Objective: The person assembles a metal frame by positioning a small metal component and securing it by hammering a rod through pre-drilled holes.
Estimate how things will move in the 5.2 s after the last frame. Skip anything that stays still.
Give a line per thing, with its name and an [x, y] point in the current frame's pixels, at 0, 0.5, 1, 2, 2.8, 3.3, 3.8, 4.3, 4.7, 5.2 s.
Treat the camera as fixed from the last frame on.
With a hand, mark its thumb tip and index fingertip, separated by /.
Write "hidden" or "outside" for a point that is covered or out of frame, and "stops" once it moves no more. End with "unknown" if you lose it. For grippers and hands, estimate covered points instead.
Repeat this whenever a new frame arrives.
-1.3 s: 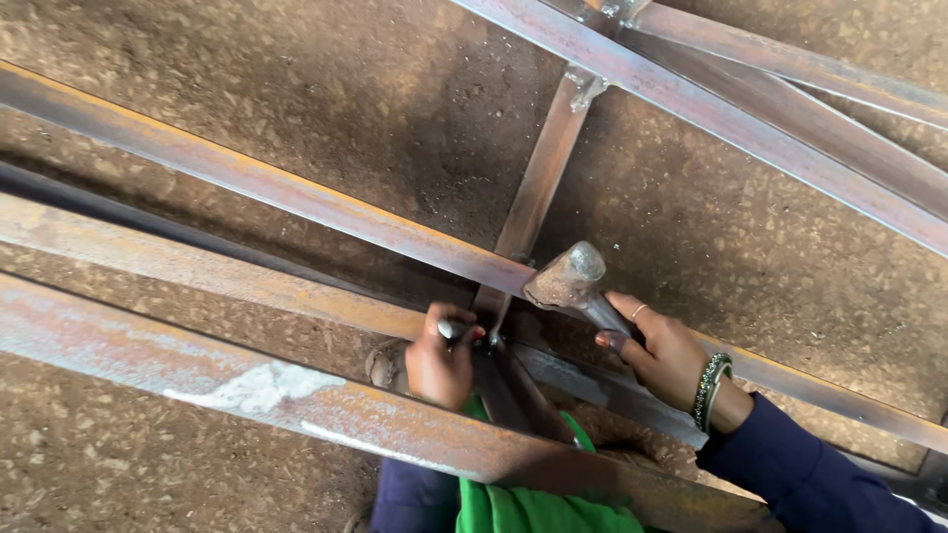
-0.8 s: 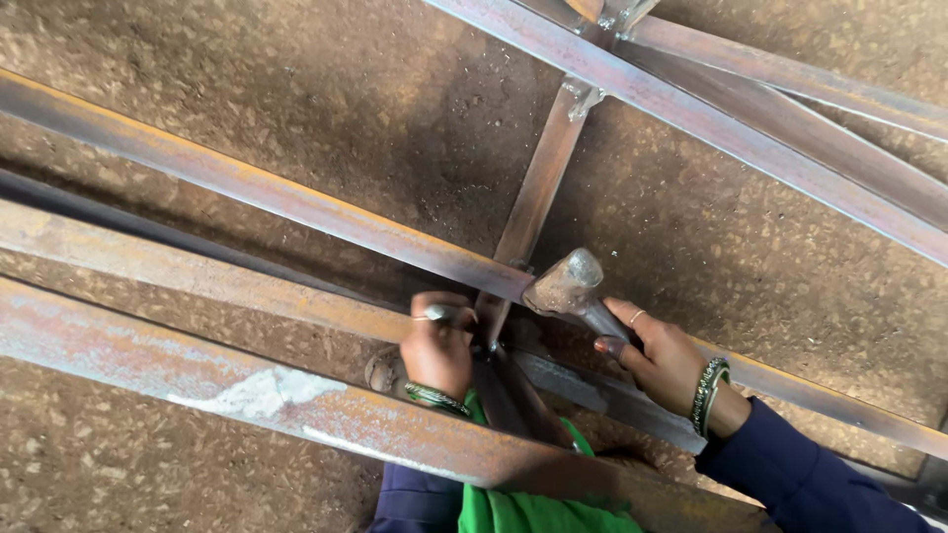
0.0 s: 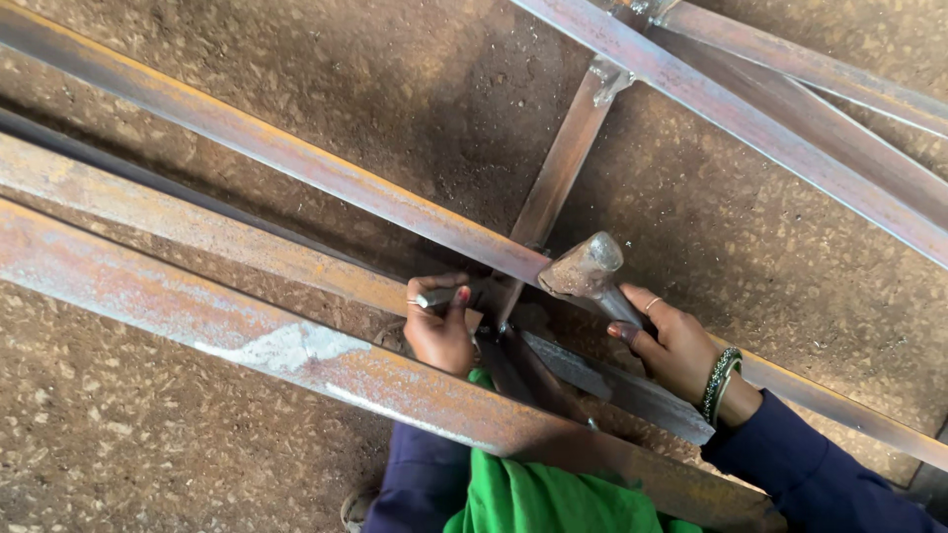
metal hammer: [600, 286] [606, 285] [603, 291] [595, 295] [508, 315] [514, 301] [561, 315] stops
short steel chisel rod: [446, 298] [470, 287] [480, 316] [431, 199] [287, 408] [411, 336] [651, 198] [591, 180] [550, 193] [547, 187]
left hand: [470, 290]/[456, 284] [484, 288]/[475, 278] [489, 313]/[481, 298] [432, 201]/[420, 183] [214, 406]/[247, 388] [283, 290]/[303, 271] [656, 218]/[686, 171] [523, 199]/[497, 165] [518, 152]/[489, 120] [510, 136]/[491, 109]
right hand: [615, 333]/[621, 288] [619, 331]/[624, 289] [619, 332]/[627, 288] [620, 341]/[622, 291] [556, 336]/[515, 300] [562, 316]/[524, 286] [636, 249]/[615, 204] [589, 187]/[584, 167] [557, 209]/[539, 204] [545, 207]/[535, 203]

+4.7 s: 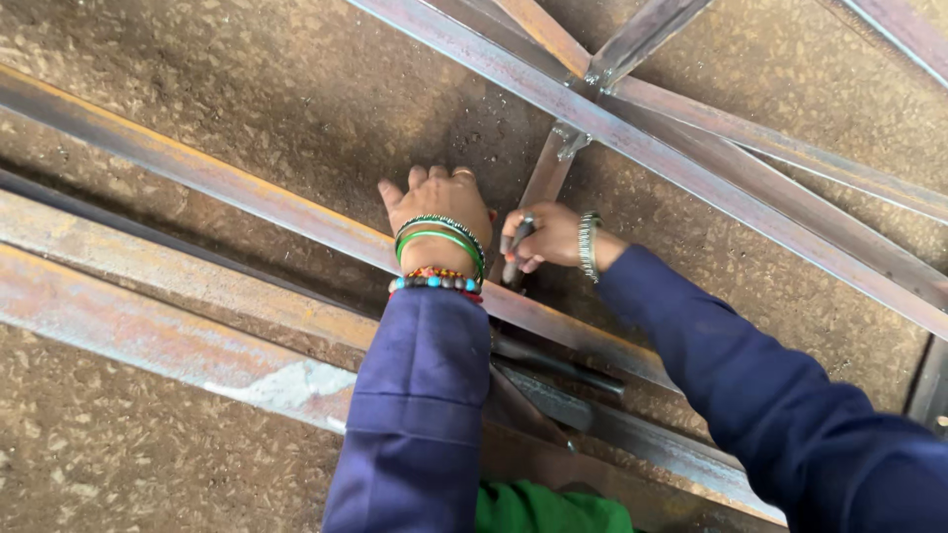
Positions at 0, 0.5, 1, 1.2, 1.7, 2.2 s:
short steel chisel rod: [517, 246] [514, 240] [521, 236] [511, 248] [535, 223] [525, 229]
left hand: [486, 214]/[458, 185] [478, 200]/[459, 176] [483, 197]/[458, 173] [481, 194]/[458, 171] [466, 185]/[460, 167] [467, 185]/[456, 166]
right hand: [524, 260]/[507, 257] [514, 259]/[504, 256] [521, 247]/[511, 244] [510, 266]/[501, 259] [554, 214]/[547, 201] [527, 231]/[519, 215]

